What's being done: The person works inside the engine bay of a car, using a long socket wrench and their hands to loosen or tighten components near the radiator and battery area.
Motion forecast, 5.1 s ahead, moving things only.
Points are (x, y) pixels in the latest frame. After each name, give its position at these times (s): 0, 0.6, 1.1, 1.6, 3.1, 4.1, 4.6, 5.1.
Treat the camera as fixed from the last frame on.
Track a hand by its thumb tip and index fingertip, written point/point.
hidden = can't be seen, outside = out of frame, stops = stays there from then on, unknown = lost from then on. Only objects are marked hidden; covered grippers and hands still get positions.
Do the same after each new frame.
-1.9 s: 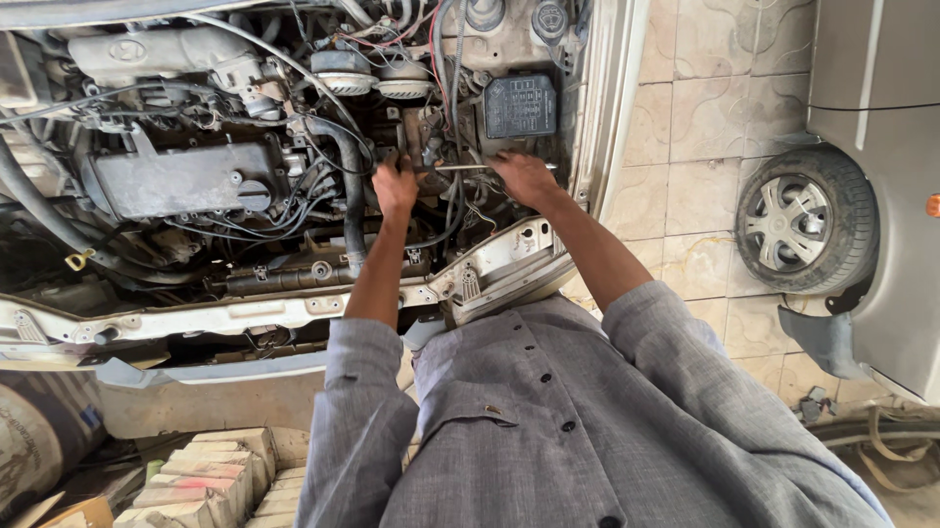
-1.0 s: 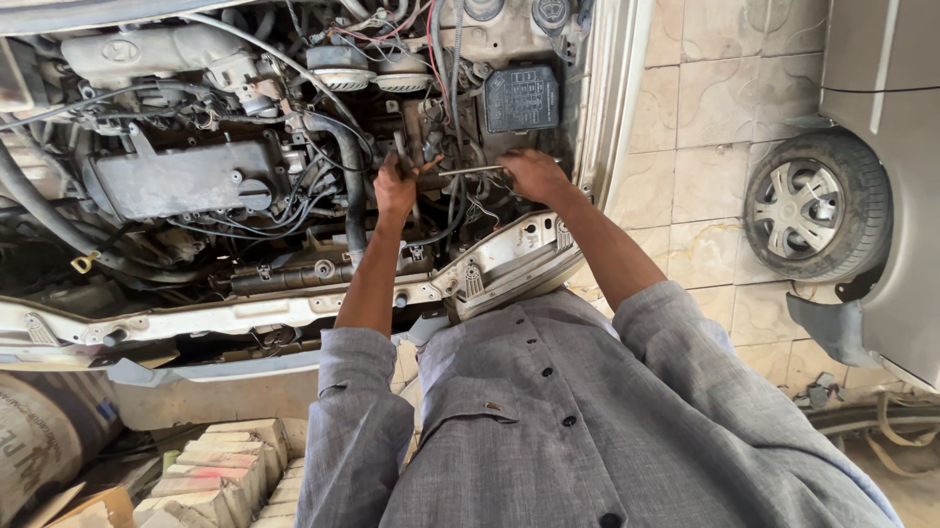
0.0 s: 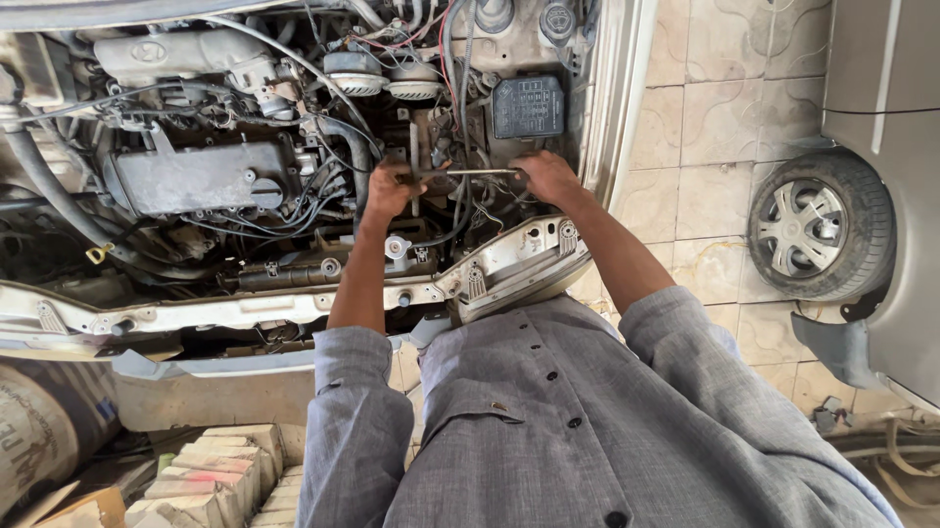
long metal T-handle socket wrench: (470, 172) (473, 175) (472, 177) (470, 177) (465, 172) (459, 175) (391, 226) (436, 320)
left hand: (423, 188)/(416, 174) (405, 146)/(423, 170) (424, 207)/(414, 170) (424, 195)/(405, 165) (399, 154)/(421, 188) (393, 155)/(424, 195) (314, 212)/(337, 217) (395, 334)/(359, 298)
right hand: (529, 182)/(512, 165) (520, 179)/(510, 167) (523, 179)/(512, 166) (527, 180)/(513, 168) (488, 161)/(515, 175) (473, 174)/(493, 170) (418, 229)/(422, 221) (469, 313)/(465, 302)

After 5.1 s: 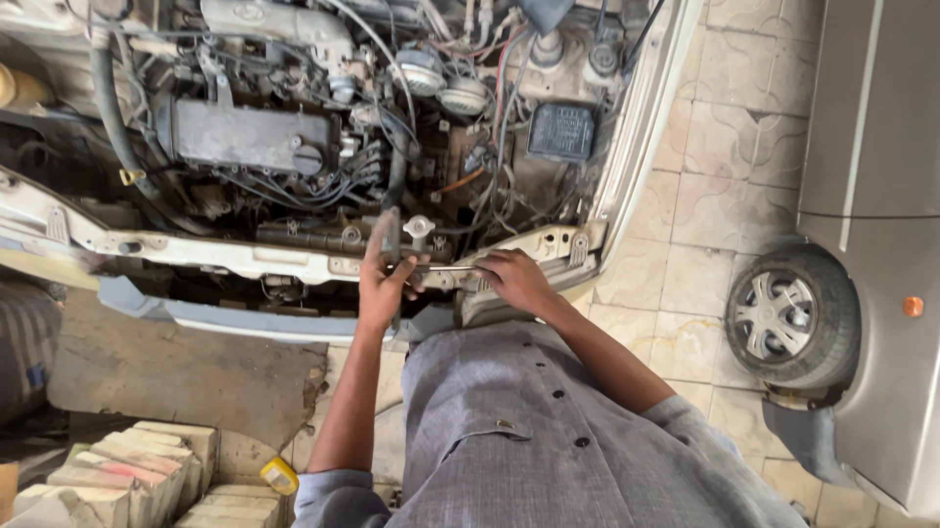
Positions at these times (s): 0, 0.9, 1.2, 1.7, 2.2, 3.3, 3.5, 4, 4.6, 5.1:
long metal T-handle socket wrench: (448, 267) (475, 352) (452, 360) (423, 314) (481, 232) (520, 169) (517, 169) (512, 167) (523, 169) (526, 167)
left hand: (410, 261)/(388, 219) (458, 368)/(472, 339) (438, 375)/(454, 347) (424, 357)/(445, 321) (408, 235)/(410, 220) (423, 241)/(401, 212) stops
right hand: (478, 274)/(476, 264) (470, 361)/(474, 348) (453, 369)/(454, 356) (441, 368)/(454, 331) (512, 245)/(511, 243) (514, 163)/(519, 163) (512, 165)/(516, 165) (505, 161)/(512, 162) (518, 162)/(523, 167) (516, 160)/(520, 161)

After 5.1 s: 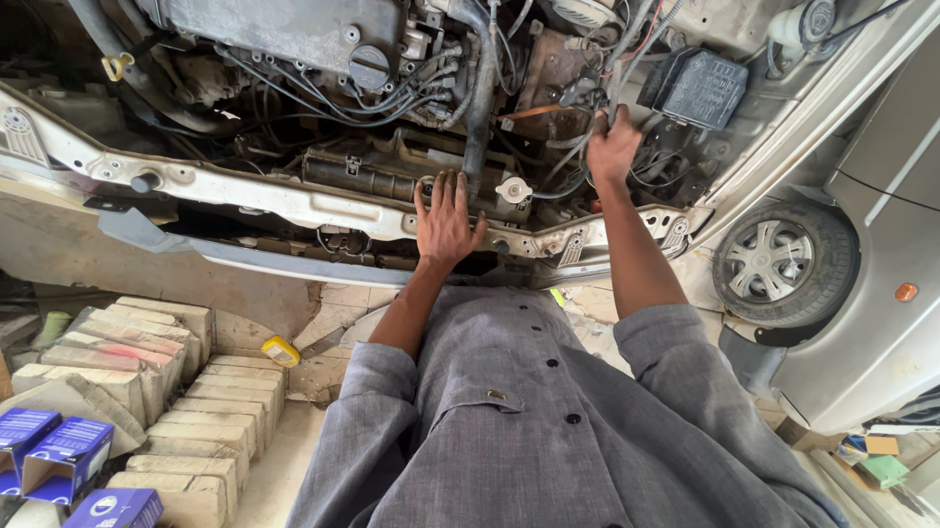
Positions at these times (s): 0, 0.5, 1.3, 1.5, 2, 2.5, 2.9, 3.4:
long metal T-handle socket wrench: (611, 125) (609, 120) (602, 192) (623, 213) (636, 251) (661, 254) (645, 232) (636, 209)
left hand: (480, 213)/(457, 173) (479, 214)/(456, 172) (474, 218)/(453, 176) (473, 218)/(453, 176) (473, 209)/(447, 167) (402, 176)/(410, 155) (414, 184)/(409, 159) (367, 153)/(359, 142)
right hand: (601, 113)/(605, 114) (611, 106)/(621, 105) (640, 218)/(638, 215) (680, 248)/(676, 245) (691, 290)/(687, 286) (707, 295)/(703, 293) (693, 262)/(690, 259) (687, 238)/(683, 233)

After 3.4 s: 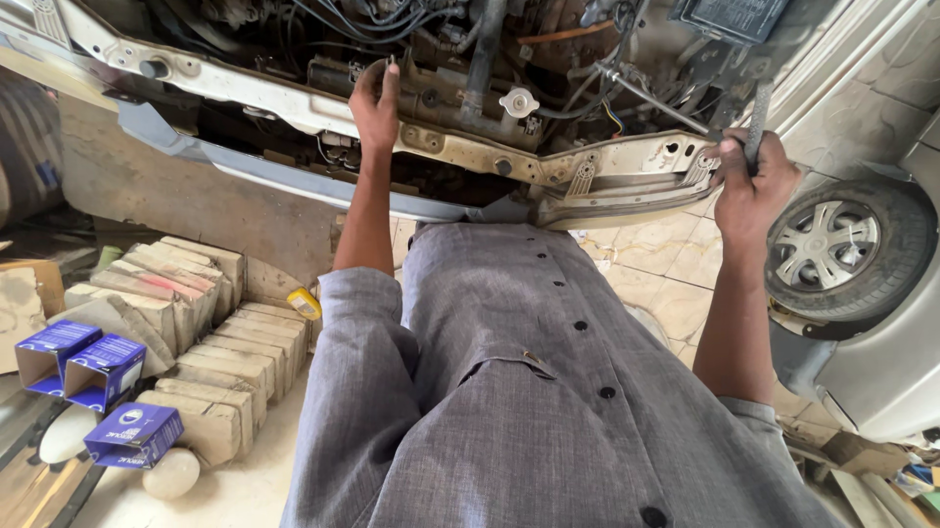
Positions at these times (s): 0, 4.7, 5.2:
long metal T-handle socket wrench: (673, 111) (589, 56) (584, 55)
left hand: (396, 68)/(389, 62) (575, 106)/(569, 103) (571, 104)/(566, 105)

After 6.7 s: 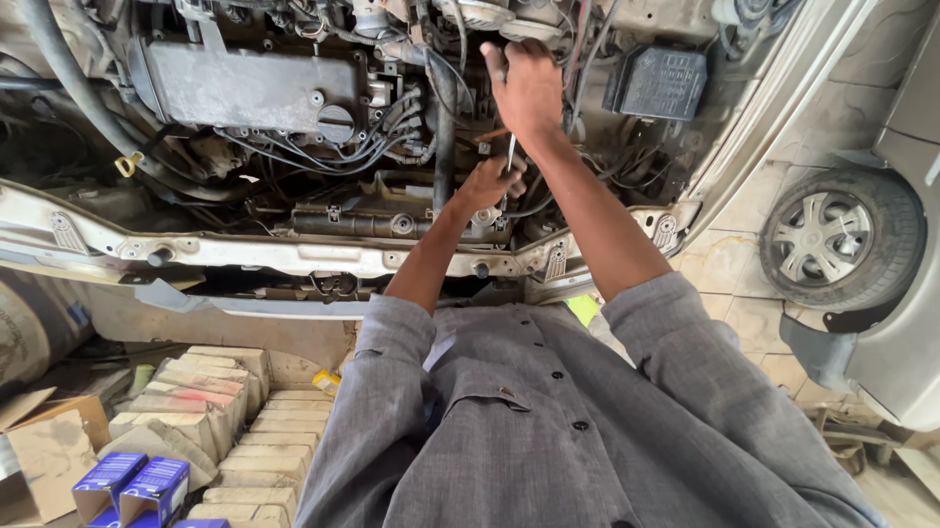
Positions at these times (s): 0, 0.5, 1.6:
right hand: (484, 52)/(508, 57) (503, 89)/(513, 86) (549, 51)/(553, 53)

